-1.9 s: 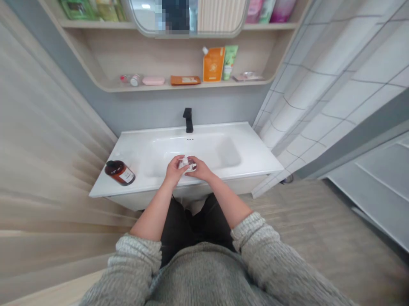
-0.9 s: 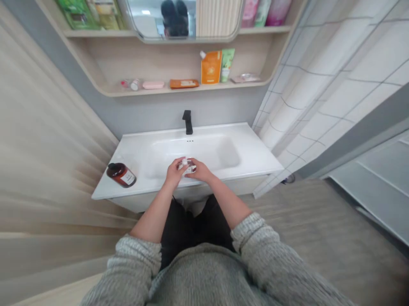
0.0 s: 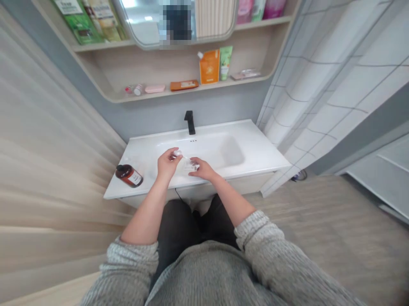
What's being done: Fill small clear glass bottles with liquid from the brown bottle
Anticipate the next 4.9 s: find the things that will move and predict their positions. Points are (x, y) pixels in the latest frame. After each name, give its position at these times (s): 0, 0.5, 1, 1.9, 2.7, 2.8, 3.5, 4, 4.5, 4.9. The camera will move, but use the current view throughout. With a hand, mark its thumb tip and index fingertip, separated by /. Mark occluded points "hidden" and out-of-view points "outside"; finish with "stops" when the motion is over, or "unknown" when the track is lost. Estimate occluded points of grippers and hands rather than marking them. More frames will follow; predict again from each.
small clear glass bottle: (192, 167) (192, 166) (192, 166) (191, 166) (191, 166) (191, 166) (219, 154) (261, 149) (256, 151) (256, 151)
white pump top with tube: (178, 154) (179, 155) (180, 156) hidden hidden hidden hidden hidden (121, 182) (121, 182)
brown bottle with white label: (130, 176) (130, 176) (130, 176) (130, 176) (130, 176) (130, 176) (129, 174) (129, 173) (168, 168) (178, 171)
black bottle cap: (119, 168) (119, 168) (119, 168) (119, 168) (119, 168) (119, 168) (122, 169) (121, 168) (163, 162) (174, 162)
left hand: (182, 155)/(179, 149) (183, 157)/(180, 150) (183, 158)/(181, 152) (114, 187)/(109, 189) (118, 186)/(107, 177) (120, 184)/(107, 175) (140, 172)/(119, 168) (141, 172)/(119, 170) (176, 169)/(162, 160) (187, 174)/(176, 162)
right hand: (189, 175)/(189, 160) (189, 175)/(189, 160) (189, 175)/(189, 160) (190, 174)/(190, 160) (190, 174)/(190, 160) (190, 174)/(190, 160) (213, 159)/(221, 148) (251, 150)/(269, 144) (199, 160)/(200, 158) (167, 163)/(179, 162)

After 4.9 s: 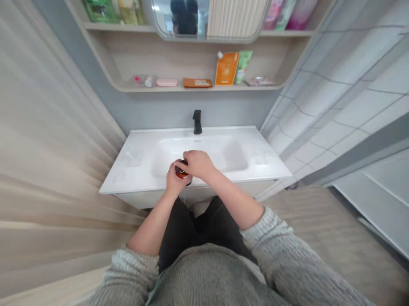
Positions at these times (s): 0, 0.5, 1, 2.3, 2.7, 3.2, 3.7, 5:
brown bottle with white label: (183, 171) (185, 173) (185, 173) (186, 174) (162, 183) (123, 198) (120, 197) (189, 180)
black bottle cap: (184, 162) (185, 163) (184, 164) (186, 166) (198, 157) (155, 171) (139, 173) (140, 174)
left hand: (191, 174)/(181, 161) (192, 175)/(182, 162) (193, 176)/(184, 163) (194, 177)/(184, 165) (172, 187)/(157, 172) (133, 197)/(112, 185) (132, 197)/(110, 185) (199, 186)/(183, 166)
right hand: (175, 162)/(185, 162) (181, 167)/(183, 164) (183, 167)/(183, 166) (185, 167)/(179, 170) (187, 157)/(189, 156) (146, 175)/(153, 172) (138, 179)/(139, 177) (190, 197)/(192, 177)

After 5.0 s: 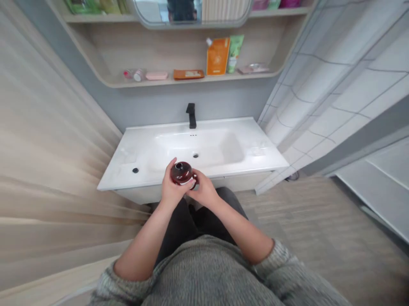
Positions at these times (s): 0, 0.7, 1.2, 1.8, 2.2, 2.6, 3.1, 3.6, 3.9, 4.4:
small clear glass bottle: (258, 150) (258, 150) (250, 142) (200, 150) stops
brown bottle with white label: (183, 174) (177, 158) (176, 149) (181, 146) (183, 148) (184, 149) stops
left hand: (193, 180)/(176, 160) (186, 162)/(174, 149) (185, 153)/(174, 141) (188, 151)/(179, 140) (189, 154)/(183, 143) (189, 156)/(184, 144) (189, 157)/(186, 146) stops
right hand: (184, 190)/(186, 171) (250, 150)/(273, 140) (241, 145)/(252, 137) (198, 155)/(200, 146) (198, 159)/(198, 148) (198, 157)/(198, 144) (197, 158)/(197, 146) stops

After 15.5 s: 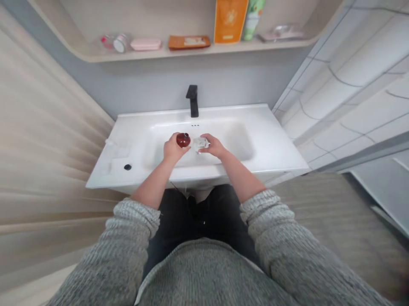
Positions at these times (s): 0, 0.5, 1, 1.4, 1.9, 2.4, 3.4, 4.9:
small clear glass bottle: (201, 144) (203, 142) (205, 141) (206, 141) (205, 142) (205, 142) (206, 140) (200, 188)
white pump top with tube: (109, 167) (109, 167) hidden hidden hidden (97, 173) (52, 190) (171, 186)
brown bottle with white label: (183, 141) (142, 160) (104, 177) (108, 170) (111, 165) (113, 162) stops
left hand: (188, 147)/(181, 135) (152, 158)/(135, 150) (118, 175)/(97, 170) (121, 170)/(103, 164) unknown
right hand: (199, 152)/(200, 138) (201, 149)/(205, 137) (202, 149)/(208, 136) (202, 149)/(208, 137) (203, 149)/(208, 137) (202, 149)/(208, 137) (203, 148)/(210, 135) (197, 202)/(201, 178)

